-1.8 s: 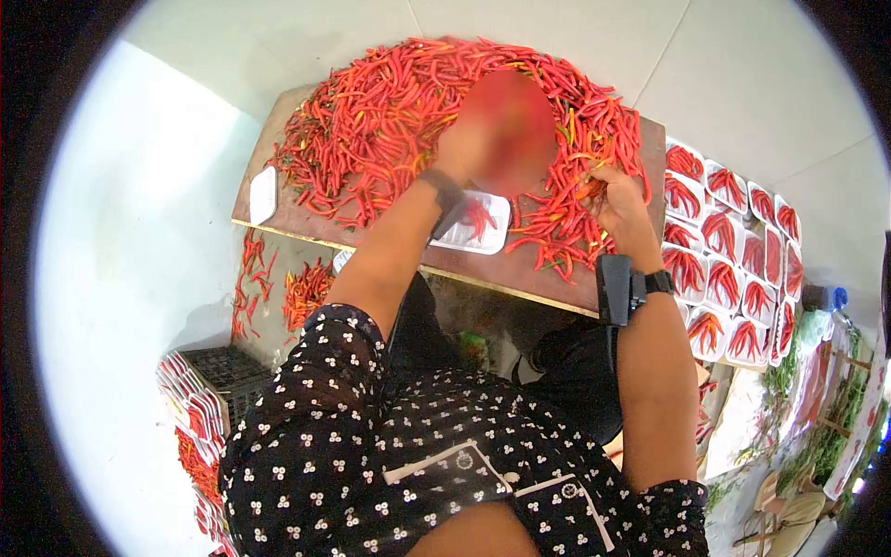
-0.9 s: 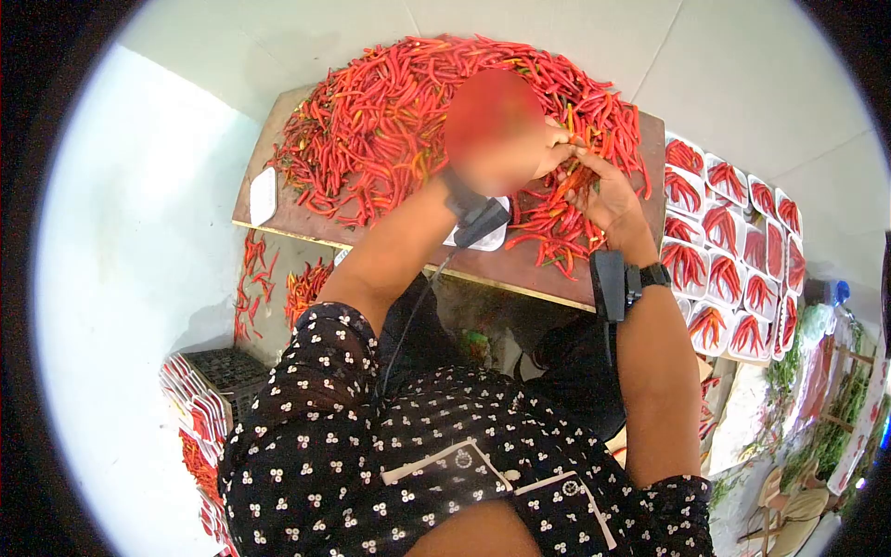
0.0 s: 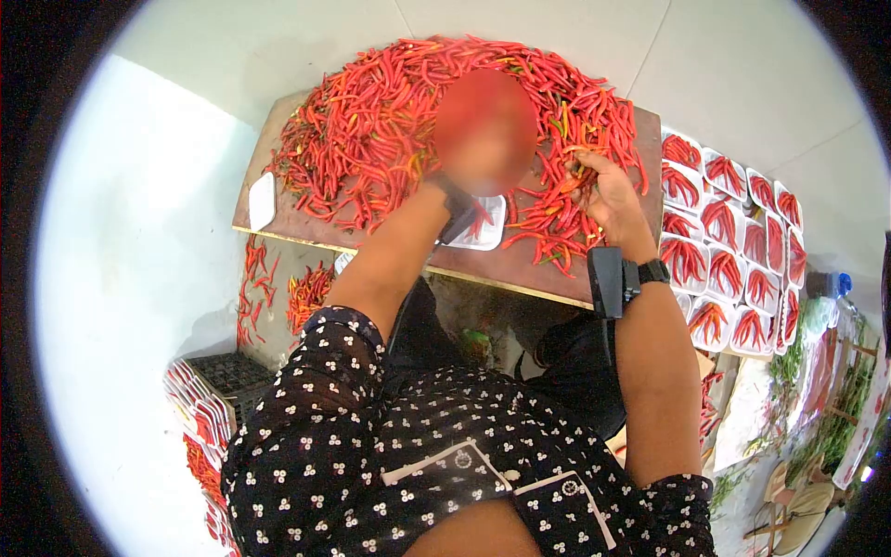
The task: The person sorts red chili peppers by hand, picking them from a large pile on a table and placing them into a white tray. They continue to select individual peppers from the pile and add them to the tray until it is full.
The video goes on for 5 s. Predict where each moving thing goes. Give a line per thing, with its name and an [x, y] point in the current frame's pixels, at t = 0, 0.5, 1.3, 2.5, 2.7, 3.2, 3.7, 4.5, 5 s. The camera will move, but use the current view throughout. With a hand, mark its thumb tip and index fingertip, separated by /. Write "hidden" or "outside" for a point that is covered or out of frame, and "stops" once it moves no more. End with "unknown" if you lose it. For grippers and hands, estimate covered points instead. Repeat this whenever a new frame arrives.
bunch of red chili peppers: [585, 182] [581, 187] [585, 193] [590, 185] [589, 184] [576, 190] [576, 184] [546, 179] [543, 194]
left hand: [510, 157]/[506, 150] [535, 148]/[528, 154] [541, 163]/[544, 152] [516, 183]/[519, 178] [515, 183]/[518, 177] [553, 173]/[546, 176] [488, 182]/[486, 177] [483, 153]/[474, 157] [508, 171]/[503, 169]
right hand: [582, 153]/[574, 156] [577, 156]/[570, 160] [579, 160]/[574, 163] [591, 151]/[583, 154] [589, 153]/[582, 155] [568, 158]/[566, 163] [576, 150]/[571, 155] [549, 142]/[546, 152] [534, 162]/[534, 168]

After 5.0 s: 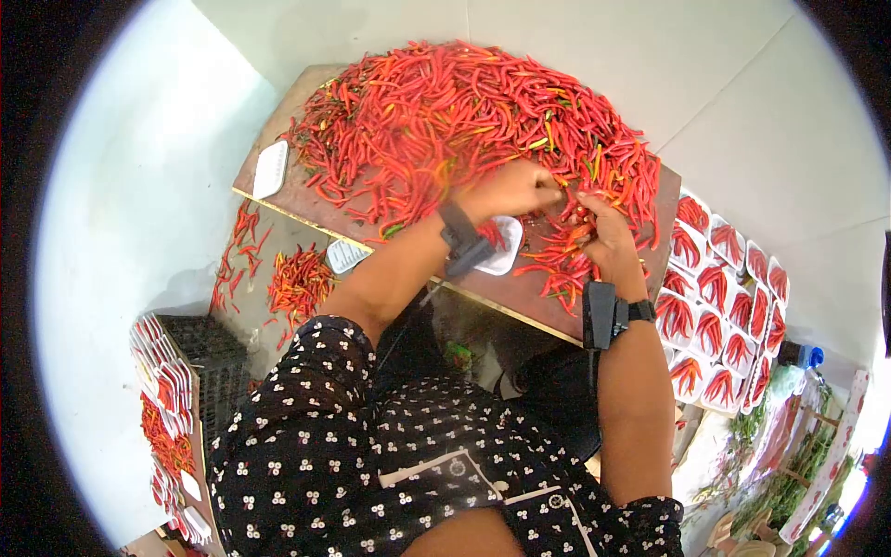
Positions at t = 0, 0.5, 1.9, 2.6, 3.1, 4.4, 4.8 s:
bunch of red chili peppers: [582, 226] [586, 223] [601, 226] [615, 222] stops
left hand: [553, 195]/[546, 192] [514, 176]/[509, 171] [581, 188]/[574, 191] [562, 148]/[574, 134] [560, 181]/[559, 174] [571, 185]/[569, 182] [605, 189]/[602, 184]
right hand: [581, 193]/[579, 199] [589, 192]/[587, 194] [606, 193]/[604, 197] [625, 185]/[621, 187] [627, 187]/[623, 188] [626, 187]/[623, 190] [621, 180]/[612, 176]

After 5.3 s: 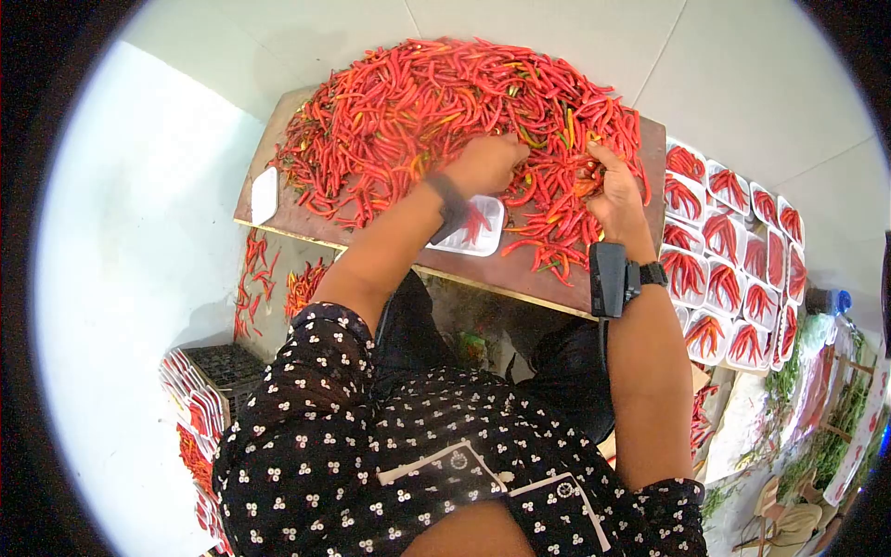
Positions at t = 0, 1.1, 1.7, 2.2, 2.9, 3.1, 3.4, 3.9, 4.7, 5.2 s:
left hand: [515, 171]/[514, 161] [554, 172]/[555, 160] [526, 131]/[529, 124] [545, 167]/[538, 165] [535, 149]/[531, 144] [558, 141]/[551, 138] [573, 150]/[572, 152] [556, 155]/[556, 152] [576, 153]/[574, 157] [525, 125]/[526, 121]

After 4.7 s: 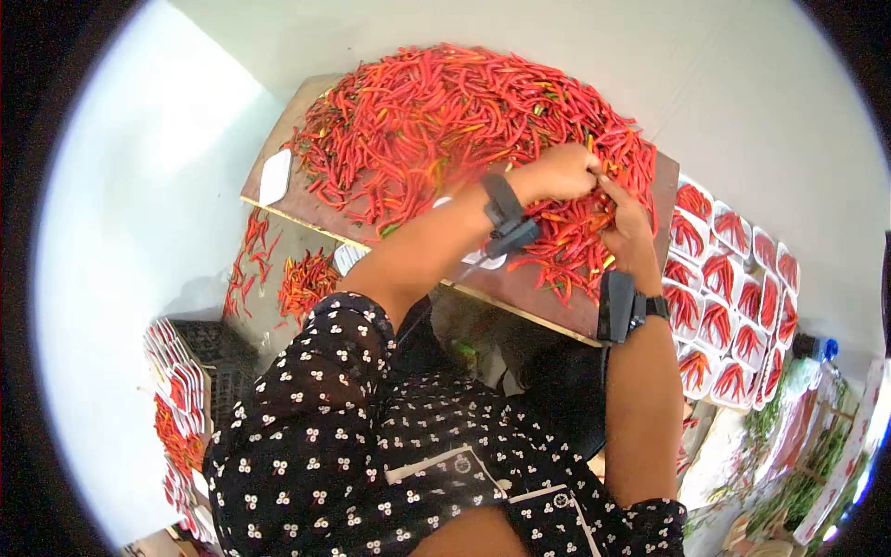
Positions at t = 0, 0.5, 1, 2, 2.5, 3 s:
bunch of red chili peppers: [603, 212] [612, 217] [610, 217] [594, 209] [604, 208] [640, 243]
left hand: [596, 179]/[593, 183] [548, 145]/[550, 141] [546, 137]/[546, 132] [568, 136]/[564, 128] [598, 199]/[598, 183] [571, 232]/[566, 220]
right hand: [603, 178]/[599, 178] [613, 186]/[610, 186] [609, 183]/[606, 184] [596, 179]/[593, 180] [618, 174]/[597, 168] [662, 222]/[652, 213]

